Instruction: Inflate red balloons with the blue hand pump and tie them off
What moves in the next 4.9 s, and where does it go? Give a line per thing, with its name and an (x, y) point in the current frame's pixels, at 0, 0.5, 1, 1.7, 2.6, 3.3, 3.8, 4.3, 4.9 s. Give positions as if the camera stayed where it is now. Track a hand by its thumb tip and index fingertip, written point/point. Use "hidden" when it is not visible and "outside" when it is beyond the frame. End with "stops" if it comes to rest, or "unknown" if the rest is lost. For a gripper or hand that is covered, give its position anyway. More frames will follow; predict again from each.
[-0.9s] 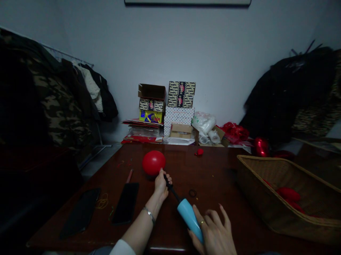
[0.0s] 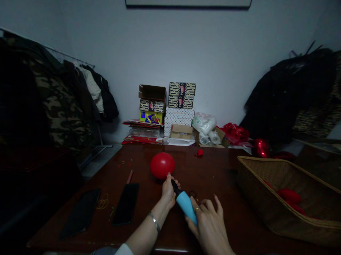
red balloon: (163, 166) (158, 164) (154, 164) (160, 165) (155, 165) (160, 166) (154, 166) (154, 165) (161, 166)
blue hand pump: (185, 203) (189, 213) (198, 226) (183, 203) (198, 227) (184, 204) (193, 219) (197, 227) (185, 206)
left hand: (170, 171)/(172, 179) (166, 169)/(169, 177) (162, 167)/(165, 174) (168, 170)/(171, 178) (164, 168)/(166, 175) (168, 171)/(172, 179) (164, 169)/(166, 176) (164, 168)/(167, 176) (170, 171)/(172, 179)
right hand: (190, 216)/(190, 199) (193, 227)/(193, 206) (207, 247)/(203, 219) (189, 214)/(189, 197) (205, 247)/(204, 220) (189, 215)/(190, 198) (198, 238)/(197, 213) unknown

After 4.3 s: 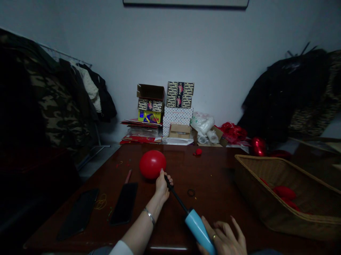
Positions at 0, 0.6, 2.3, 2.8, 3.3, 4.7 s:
blue hand pump: (195, 225) (183, 205) (184, 206) (197, 227) (196, 222) (195, 225)
left hand: (163, 168)/(166, 175) (168, 170)/(171, 179) (169, 170)/(171, 178) (164, 167)/(167, 175) (166, 168)/(169, 176) (163, 167)/(166, 174)

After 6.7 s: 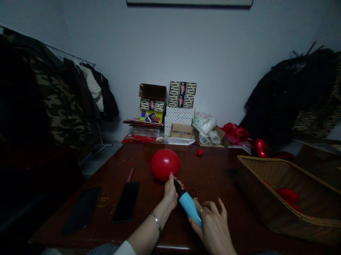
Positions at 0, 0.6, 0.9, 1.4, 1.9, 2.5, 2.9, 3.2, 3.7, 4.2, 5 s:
red balloon: (165, 164) (160, 163) (158, 163) (164, 166) (163, 165) (161, 163) (161, 160) (158, 164) (160, 161) stops
blue hand pump: (188, 205) (199, 226) (201, 229) (192, 211) (190, 210) (189, 204) (186, 201) (184, 199) (188, 203) (196, 213) (190, 206)
left hand: (173, 172)/(175, 179) (168, 168)/(171, 176) (170, 169)/(172, 177) (175, 173)/(178, 181) (174, 171)/(176, 180) (171, 170)/(175, 176) (170, 169)/(172, 173) (168, 167)/(171, 173) (168, 164)/(172, 170) (169, 162)/(172, 168) (174, 169)/(176, 176)
right hand: (193, 216)/(193, 200) (206, 245)/(206, 218) unknown

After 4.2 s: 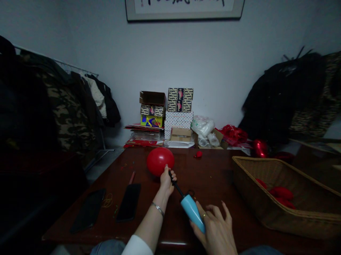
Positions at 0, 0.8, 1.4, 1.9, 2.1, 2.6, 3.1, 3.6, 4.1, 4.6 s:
red balloon: (160, 161) (159, 163) (157, 163) (162, 164) (161, 165) (161, 165) (162, 162) (163, 163) (158, 168) (157, 166)
blue hand pump: (191, 209) (186, 203) (201, 221) (190, 203) (187, 200) (197, 214) (198, 215) (188, 199) (192, 209) (201, 219)
left hand: (167, 163)/(170, 169) (172, 170)/(173, 176) (171, 167)/(173, 172) (173, 168)/(176, 175) (173, 168)/(176, 175) (172, 167)/(174, 173) (171, 166)/(175, 172) (173, 169)/(176, 175) (171, 168)/(174, 175) (169, 165)/(174, 173)
right hand: (194, 220)/(195, 202) (190, 213)/(191, 197) (208, 239)/(207, 217) (195, 213)/(195, 198) (192, 210)/(193, 195) (203, 229)/(202, 208) (204, 230)/(203, 210) (193, 209)/(193, 194) (197, 220)/(197, 203) (207, 233)/(206, 212)

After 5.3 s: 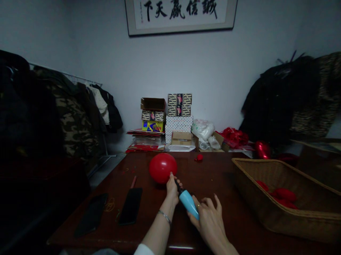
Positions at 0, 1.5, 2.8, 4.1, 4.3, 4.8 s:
blue hand pump: (188, 202) (189, 203) (190, 203) (195, 214) (192, 209) (189, 204)
right hand: (193, 212)/(193, 197) (193, 212)/(193, 197) (194, 212)/(195, 197) (200, 227)/(199, 208) (196, 219)/(196, 202) (193, 213)/(193, 198)

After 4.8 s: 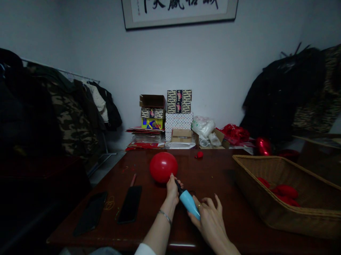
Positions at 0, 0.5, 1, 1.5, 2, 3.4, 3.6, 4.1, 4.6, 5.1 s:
red balloon: (163, 167) (159, 166) (162, 166) (160, 167) (157, 167) (162, 165) (161, 167) (157, 170) (154, 171) (159, 170)
blue hand pump: (188, 203) (198, 216) (194, 207) (188, 203) (202, 219) (190, 205) (190, 206) (194, 212) (215, 201) (217, 193)
left hand: (172, 172)/(176, 179) (169, 169)/(173, 175) (171, 170)/(175, 177) (170, 170)/(173, 177) (166, 169)/(169, 174) (174, 174)/(175, 179) (174, 175)/(175, 180) (170, 173)/(172, 178) (168, 176)/(170, 181) (170, 178)/(172, 184)
right hand: (192, 212)/(192, 196) (204, 231)/(203, 211) (199, 218)/(198, 201) (193, 213)/(193, 196) (209, 237)/(207, 214) (194, 215)/(194, 199) (195, 217)/(195, 200) (200, 225)/(199, 206) (219, 209)/(222, 201) (219, 201)/(224, 190)

